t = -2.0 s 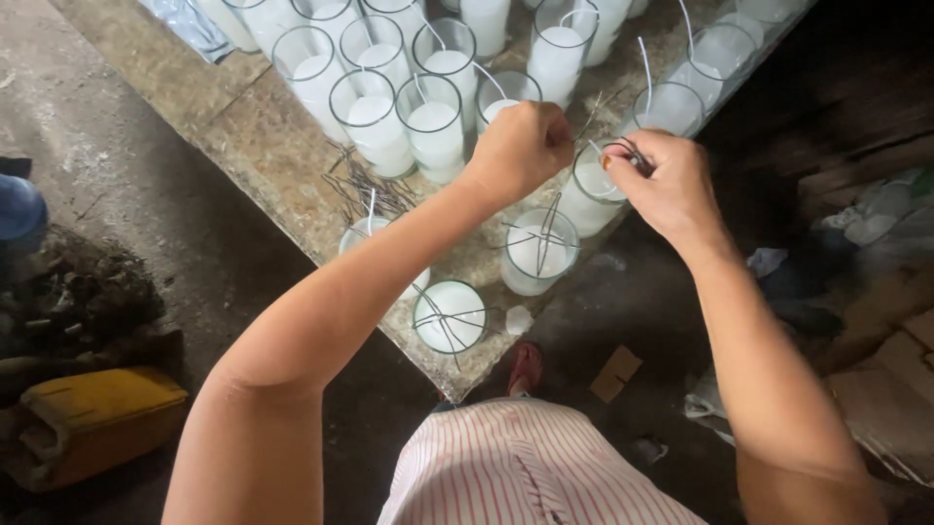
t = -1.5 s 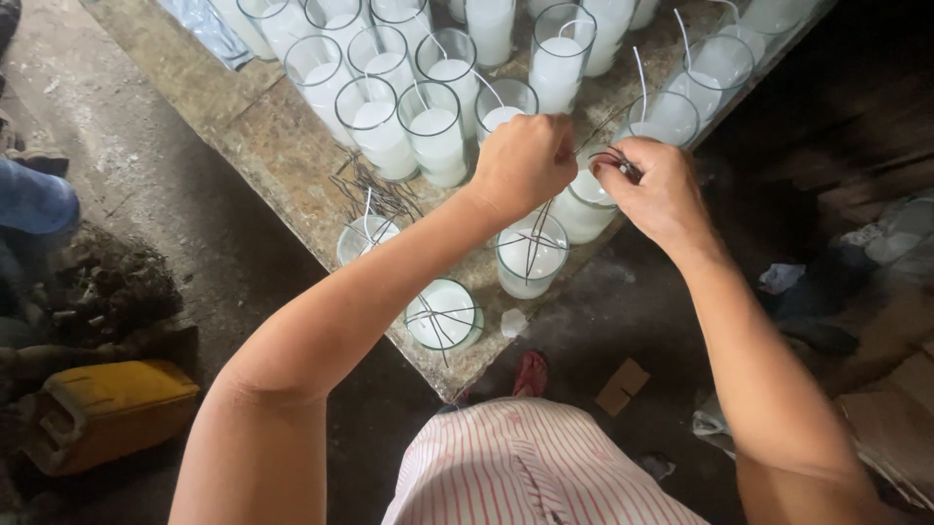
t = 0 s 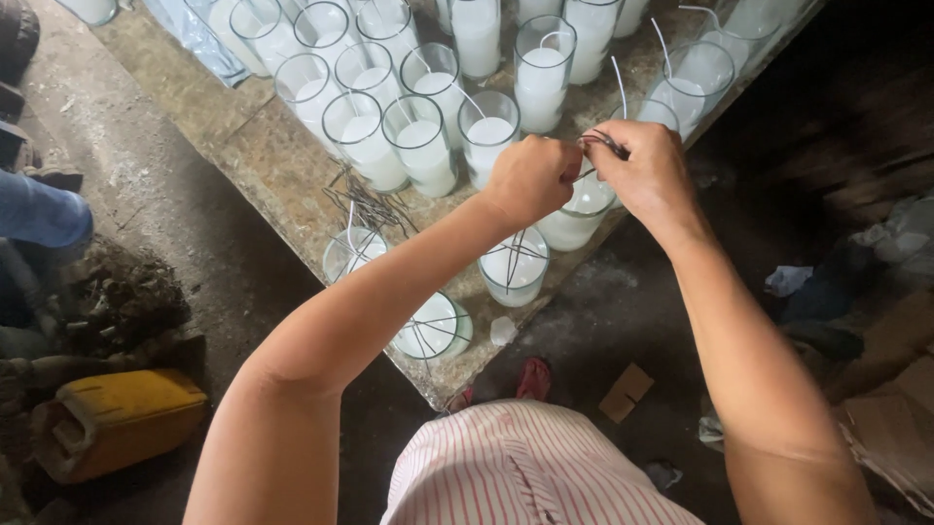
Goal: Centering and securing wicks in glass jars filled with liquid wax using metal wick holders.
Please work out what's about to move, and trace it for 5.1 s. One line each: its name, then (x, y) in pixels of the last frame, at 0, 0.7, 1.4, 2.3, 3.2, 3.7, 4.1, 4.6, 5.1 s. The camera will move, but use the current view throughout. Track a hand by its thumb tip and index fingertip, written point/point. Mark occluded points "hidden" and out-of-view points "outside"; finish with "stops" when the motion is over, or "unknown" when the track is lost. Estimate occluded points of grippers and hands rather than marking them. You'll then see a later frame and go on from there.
metal wire wick holder: (604, 141) (636, 130) (592, 122) (589, 123) (587, 179) stops
left hand: (562, 178)/(562, 185) (556, 167)/(560, 161) (557, 99)/(557, 109) (587, 145)/(585, 150) (585, 148)/(583, 153) (582, 139)/(563, 140) (383, 86)/(383, 82) (327, 217)/(316, 239) (338, 230)/(347, 220)
right hand: (591, 147)/(583, 148) (649, 152)/(637, 132) (634, 145)/(623, 137) (630, 148)/(618, 140) (609, 193)/(604, 195) (617, 203)/(620, 190) (667, 226)/(668, 212) (661, 297)/(671, 286) (715, 339)/(717, 330)

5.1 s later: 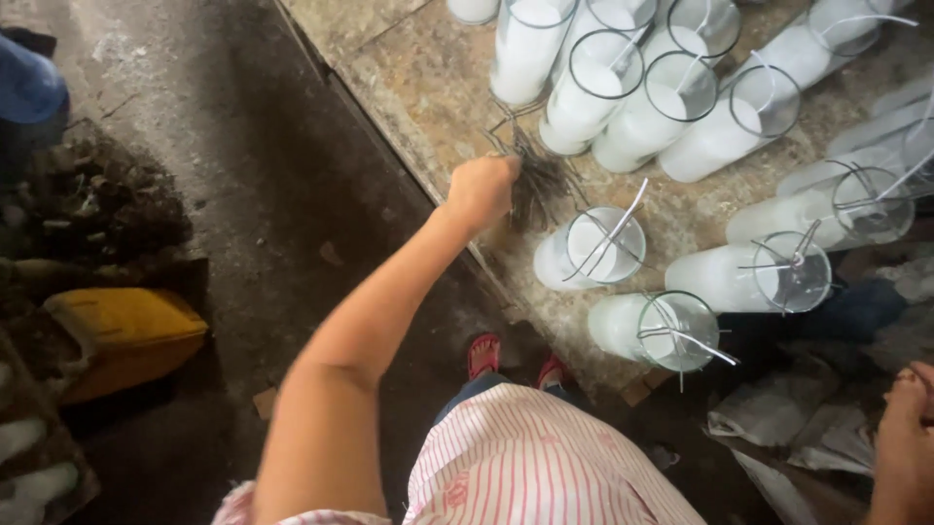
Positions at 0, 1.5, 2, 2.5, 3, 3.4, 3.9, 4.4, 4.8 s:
bunch of dark wire wick holders: (537, 175) (510, 128) (420, 69) (472, 93) (488, 109) (494, 123) (504, 127) (480, 131) (501, 149)
left hand: (492, 189)/(504, 180) (517, 168)/(534, 162) (439, 86)/(404, 80) (493, 98)/(476, 109) (498, 125)/(470, 123) (497, 140)/(482, 129) (486, 149)/(488, 135) (500, 144)/(473, 145) (491, 164)/(473, 164)
right hand: (910, 381)/(905, 371) (793, 392)/(790, 378) (771, 384)/(767, 370) (770, 389)/(766, 376) (754, 384)/(749, 372) (738, 383)/(734, 374) (728, 378)/(722, 368) (721, 383)/(716, 371) (718, 378)/(716, 369)

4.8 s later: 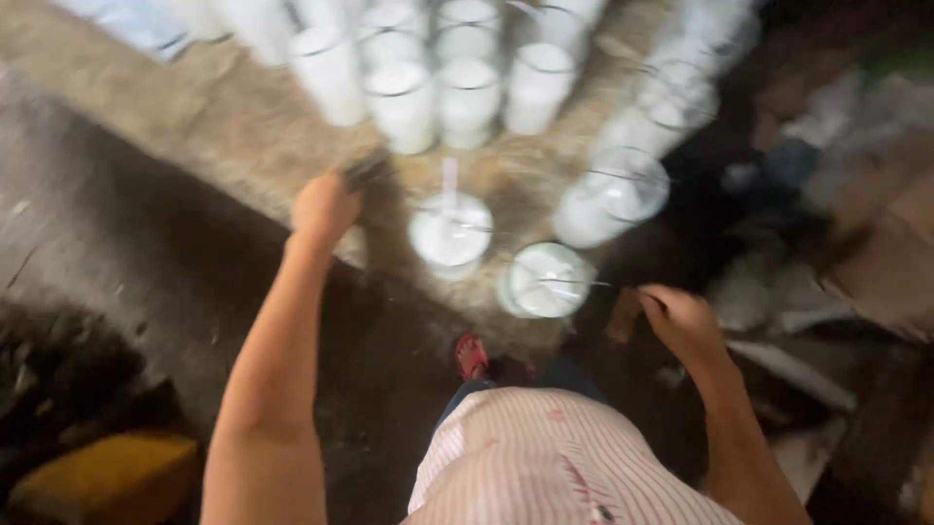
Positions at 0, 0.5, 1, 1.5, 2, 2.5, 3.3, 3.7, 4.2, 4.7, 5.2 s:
bunch of dark wire wick holders: (362, 172) (289, 211) outside outside outside outside (765, 35) (751, 57) outside outside outside
left hand: (357, 191)/(343, 196) (305, 226)/(282, 218) (396, 10)/(351, 13) outside outside outside (821, 49)/(775, 25) (785, 55)/(761, 55) outside outside outside
right hand: (643, 298)/(640, 291) (725, 253)/(718, 249) (788, 183)/(774, 180) outside outside outside outside outside outside outside outside

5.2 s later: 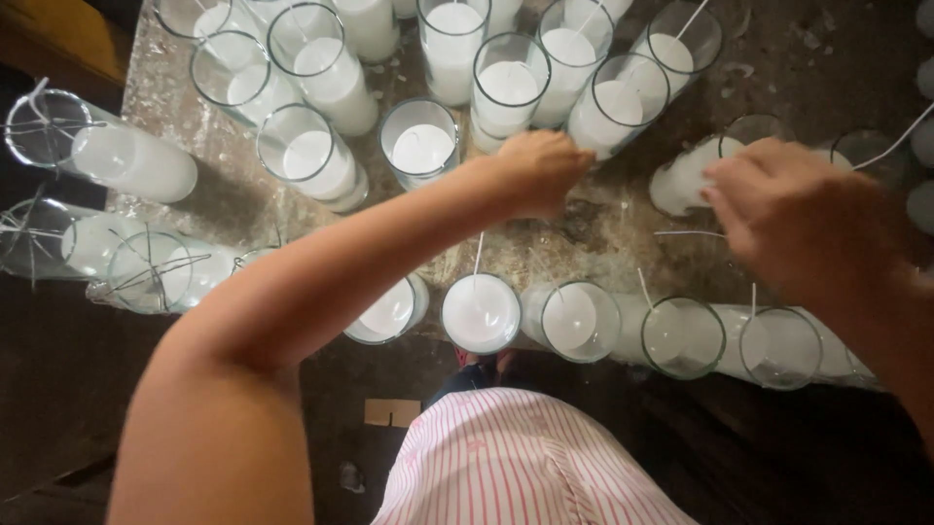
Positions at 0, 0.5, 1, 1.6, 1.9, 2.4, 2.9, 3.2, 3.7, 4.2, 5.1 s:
bunch of dark wire wick holders: (538, 217) (518, 242) stops
metal wire wick holder: hidden hidden hidden (483, 215) (420, 215) (393, 257) (379, 271) (379, 269) (386, 283) (389, 290) (366, 308)
left hand: (554, 187)/(578, 176) (363, 329)/(375, 261) (243, 415)/(248, 392) (433, 240)/(409, 239) (415, 244)/(403, 256) (384, 273)/(384, 279) (380, 280)/(380, 287) (382, 280)/(382, 290) (349, 300)/(347, 299) (368, 282)/(359, 290) (343, 321)/(337, 317)
right hand: (718, 189)/(720, 176) (579, 201)/(572, 200) (589, 189)/(591, 190) (509, 222)/(501, 217) (450, 222)/(441, 223) (412, 254)/(397, 255) (399, 264)/(385, 269) (405, 263)/(393, 269) (400, 277)/(393, 277) (400, 281)/(401, 279) (425, 240)/(421, 237)

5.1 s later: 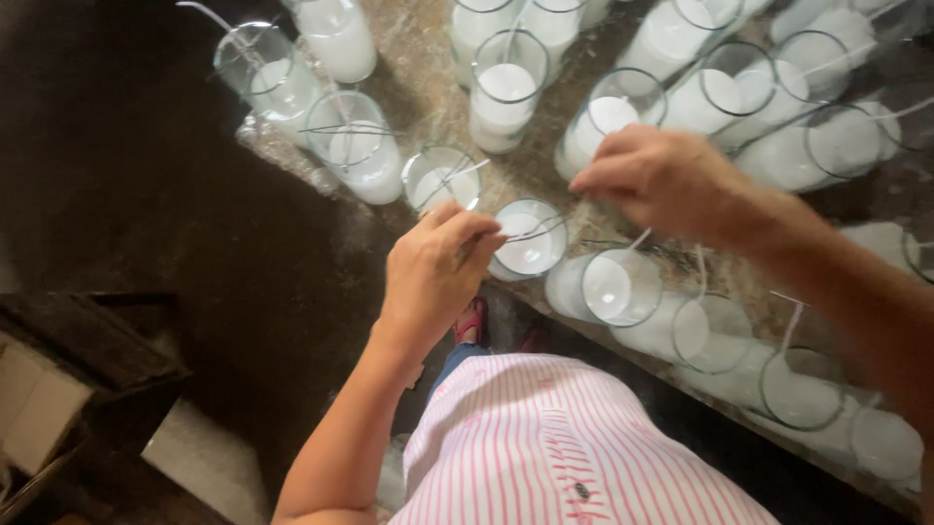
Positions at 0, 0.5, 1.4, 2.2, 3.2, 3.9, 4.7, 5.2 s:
metal wire wick holder: (528, 233) (526, 231) (529, 236) (528, 231) (546, 220) (532, 235) (531, 238) (538, 240)
metal wire wick holder: hidden (653, 181) (688, 129) (547, 193) (535, 205) (521, 231) stops
left hand: (503, 236)/(497, 230) (510, 245)/(501, 235) (503, 235)/(502, 225) (518, 232)/(510, 222) (525, 225)/(528, 225) (495, 253)/(498, 250) (495, 250)/(498, 250) (502, 249)/(495, 255)
right hand: (593, 197)/(592, 192) (676, 199)/(680, 200) (692, 141)/(688, 144) (556, 154)/(551, 169) (533, 162)/(532, 176) (536, 168)/(533, 164) (546, 261)/(563, 261) (547, 262)/(567, 269)

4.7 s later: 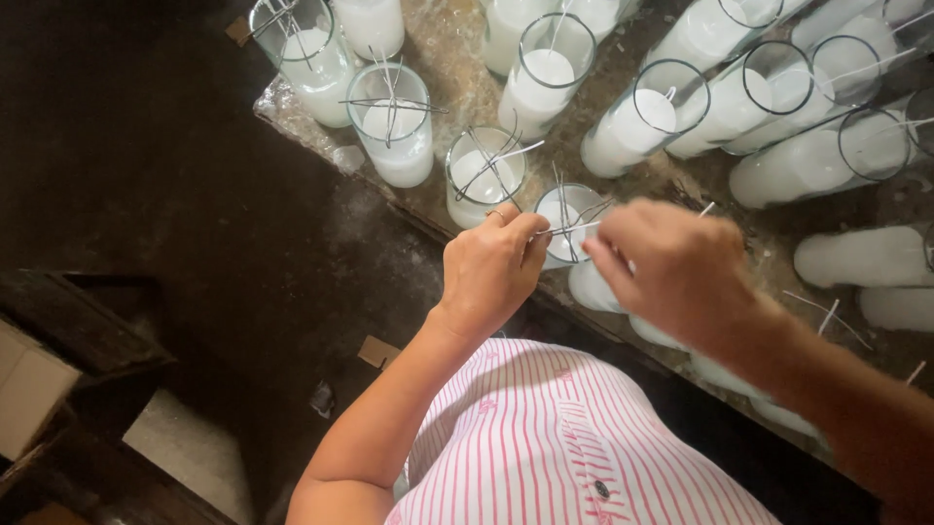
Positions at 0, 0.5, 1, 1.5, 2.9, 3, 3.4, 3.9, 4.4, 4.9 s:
metal wire wick holder: (575, 225) (580, 227) (582, 229) (566, 225) (593, 230) (593, 230) (587, 231) (578, 224) (581, 223) (587, 229)
metal wire wick holder: hidden hidden hidden hidden (782, 145) (797, 158) hidden hidden hidden hidden
left hand: (540, 235)/(543, 234) (547, 234)/(539, 240) (547, 236)/(545, 229) (527, 206)/(532, 204) (544, 317)/(545, 310) (543, 300)/(544, 294) (559, 233)/(563, 227) (552, 225)/(562, 233) (552, 230)/(565, 238) (554, 238)/(563, 249)
right hand: (594, 248)/(612, 248) (589, 250)/(607, 257) (592, 263)/(613, 252) (782, 212)/(783, 209) (812, 174)/(800, 185) (828, 179)/(820, 186) (607, 229)/(603, 214) (597, 215)/(608, 221) (603, 215)/(608, 221) (598, 232)/(605, 226)

